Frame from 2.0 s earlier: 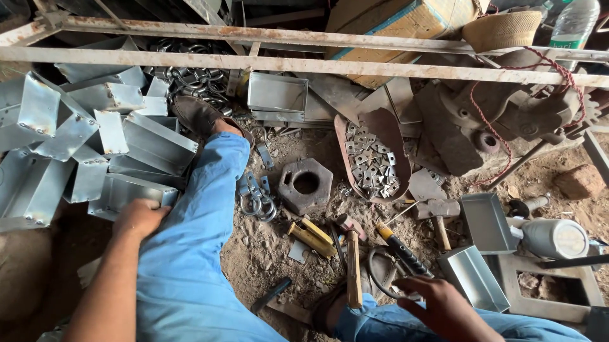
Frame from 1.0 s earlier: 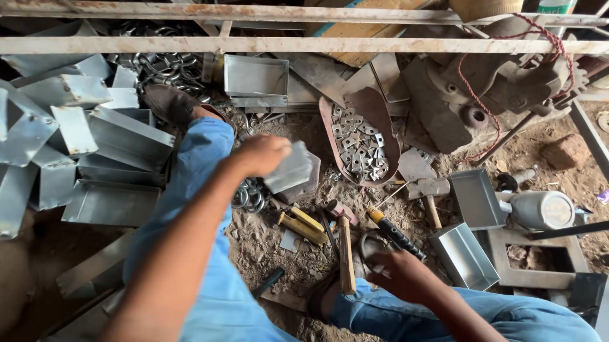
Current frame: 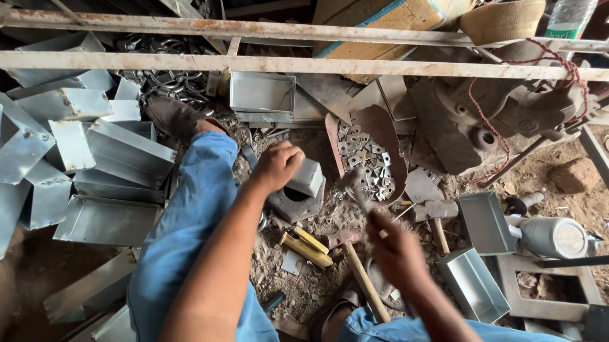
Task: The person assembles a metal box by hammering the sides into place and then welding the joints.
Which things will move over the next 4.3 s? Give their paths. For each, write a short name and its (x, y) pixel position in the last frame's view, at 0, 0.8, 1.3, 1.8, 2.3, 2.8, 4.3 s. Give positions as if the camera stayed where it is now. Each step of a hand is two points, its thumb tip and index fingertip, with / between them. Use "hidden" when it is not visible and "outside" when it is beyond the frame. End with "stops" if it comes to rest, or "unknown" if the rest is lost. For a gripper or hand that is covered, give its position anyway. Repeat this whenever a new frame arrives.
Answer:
galvanized sheet-metal box: (302, 177) (307, 182) (309, 182) (310, 181) (311, 183) (296, 207) (301, 170)
small ball-peen hammer: (363, 201) (361, 167) (356, 173) (366, 155) (355, 170) (375, 222) (370, 226)
left hand: (303, 154)/(298, 158) (313, 152)/(308, 152) (317, 153)/(314, 157) (320, 153)/(316, 153) (319, 152)/(315, 152) (305, 208)/(307, 209) (323, 203)/(351, 192)
right hand: (373, 234)/(368, 222) (370, 197)/(367, 187) (361, 195)/(357, 178) (370, 187)/(368, 159) (364, 189)/(357, 165) (380, 238)/(385, 217) (374, 242)/(382, 221)

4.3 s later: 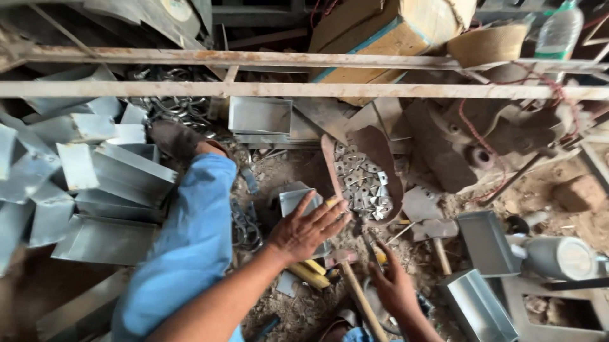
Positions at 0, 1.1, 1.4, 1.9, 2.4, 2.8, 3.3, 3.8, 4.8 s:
small ball-peen hammer: (369, 246) (367, 252) (366, 254) (365, 256) (364, 257) (363, 257) (362, 254) (369, 254) (341, 218)
left hand: (322, 223)/(349, 213) (297, 200)/(296, 182) (291, 206)/(282, 184) (282, 206)/(274, 188) (291, 223)/(277, 187) (292, 227)/(277, 188) (320, 206)/(323, 191) (318, 212)/(311, 216) (294, 205)/(298, 185)
right hand: (373, 263)/(381, 241) (364, 267)/(376, 245) (362, 267)/(374, 246) (362, 268)/(373, 247) (361, 271)/(373, 247) (361, 272)/(373, 249) (360, 269)/(373, 248) (364, 267)/(378, 248) (353, 231)/(350, 225)

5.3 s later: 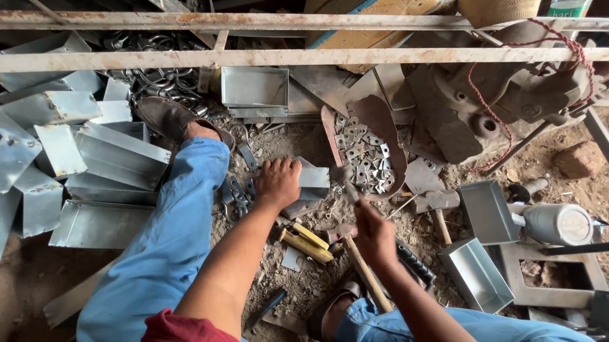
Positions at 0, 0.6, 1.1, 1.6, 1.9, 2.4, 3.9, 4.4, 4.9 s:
galvanized sheet-metal box: (306, 181) (307, 183) (302, 184) (290, 183) (289, 180) (289, 194) (287, 178) (278, 184) (262, 184)
small ball-peen hammer: (351, 191) (343, 179) (340, 178) (373, 205) (372, 212) (364, 209) (385, 195) (353, 176) (325, 185)
left hand: (292, 178)/(294, 164) (291, 178)/(297, 159) (287, 179)/(291, 166) (289, 172)/(289, 164) (299, 163)/(293, 152) (294, 175)/(294, 179) (305, 157)/(298, 156) (311, 191)/(304, 191) (313, 192)/(303, 193)
right hand: (357, 212)/(354, 201) (350, 193)/(347, 183) (347, 193)/(345, 183) (375, 227)/(379, 207) (374, 234)/(379, 216) (365, 233)/(371, 212) (387, 218)/(390, 202) (367, 207)/(365, 178) (339, 208)/(330, 184)

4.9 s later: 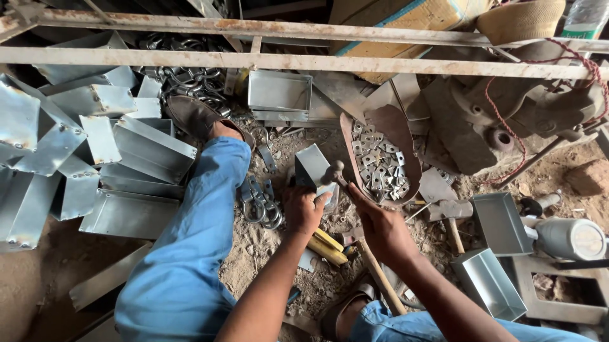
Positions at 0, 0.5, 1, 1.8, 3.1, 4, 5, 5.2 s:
galvanized sheet-metal box: (315, 173) (316, 173) (316, 172) (316, 172) (306, 183) (306, 183) (318, 168) (315, 175)
small ball-peen hammer: (346, 186) (333, 192) (342, 190) (355, 181) (385, 198) (354, 164) (394, 220) (373, 213)
left hand: (331, 193)/(321, 193) (328, 192)/(321, 193) (331, 193)/(318, 197) (327, 194)/(316, 200) (323, 155)/(310, 166) (317, 158)/(316, 156) (324, 182)/(316, 184) (331, 206)/(317, 208)
right hand: (359, 209)/(351, 185) (350, 209)/(336, 186) (362, 207)/(345, 186) (365, 205)/(357, 181) (391, 226)/(395, 193) (362, 190)/(355, 165) (398, 241)/(399, 216) (379, 236)/(379, 206)

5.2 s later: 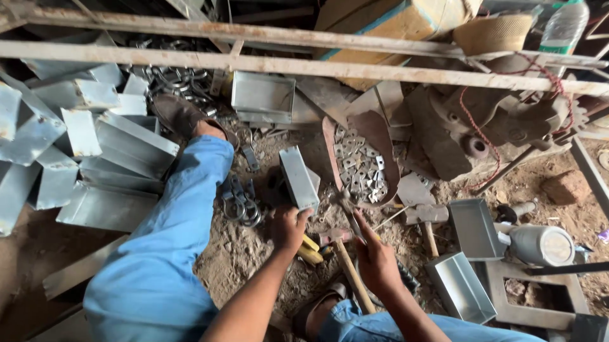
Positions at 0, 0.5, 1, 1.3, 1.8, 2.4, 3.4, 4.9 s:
galvanized sheet-metal box: (298, 179) (299, 174) (297, 177) (297, 176) (295, 174) (296, 177) (289, 196) (290, 188)
small ball-peen hammer: (351, 218) (332, 207) (328, 209) (327, 210) (327, 197) (366, 220) (336, 201) (365, 223)
left hand: (312, 210)/(300, 211) (315, 204)/(304, 209) (315, 206)/(305, 215) (314, 204)/(303, 212) (315, 204)/(302, 211) (291, 166)/(283, 172) (299, 172)/(290, 185) (308, 175)/(294, 172)
right hand: (356, 240)/(357, 211) (339, 230)/(338, 204) (332, 234)/(329, 207) (338, 232)/(332, 207) (336, 227)/(329, 204) (365, 240)/(378, 215) (340, 224)/(337, 203) (369, 243)/(372, 231)

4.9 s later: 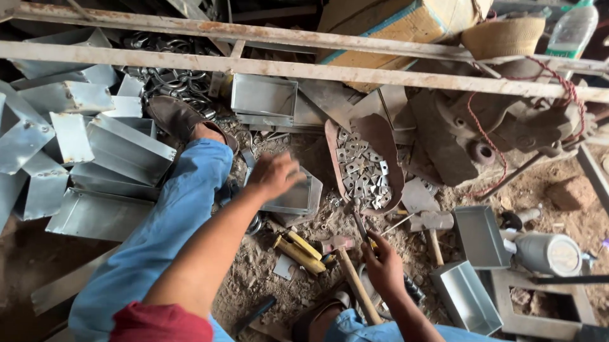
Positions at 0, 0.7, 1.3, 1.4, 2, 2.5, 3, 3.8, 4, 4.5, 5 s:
galvanized sheet-metal box: (285, 191) (295, 193) (296, 195) (296, 196) (297, 196) (295, 191) (296, 203) (302, 212) (295, 193) (299, 193) (300, 193)
small ball-peen hammer: (361, 226) (375, 194) (352, 192) (341, 198) (349, 211) (345, 218) (347, 224) (357, 219) (355, 217) (342, 208) (355, 195)
left hand: (303, 178)/(289, 176) (287, 202)/(286, 176) (287, 203)/(287, 175) (285, 204)/(286, 176) (289, 204)/(287, 178) (287, 202)/(286, 172) (284, 175)/(261, 156) (291, 202)/(285, 209) (291, 177)/(285, 184) (296, 177)/(290, 178) (299, 177)/(293, 176)
right hand: (364, 247)/(367, 234) (378, 220)/(372, 215) (353, 210)/(353, 220) (342, 208)/(344, 221) (351, 224)/(349, 235) (347, 234)/(351, 242) (350, 237)/(356, 251) (359, 233)/(358, 245) (358, 232)/(353, 244) (346, 222)/(345, 233) (351, 208)/(351, 213)

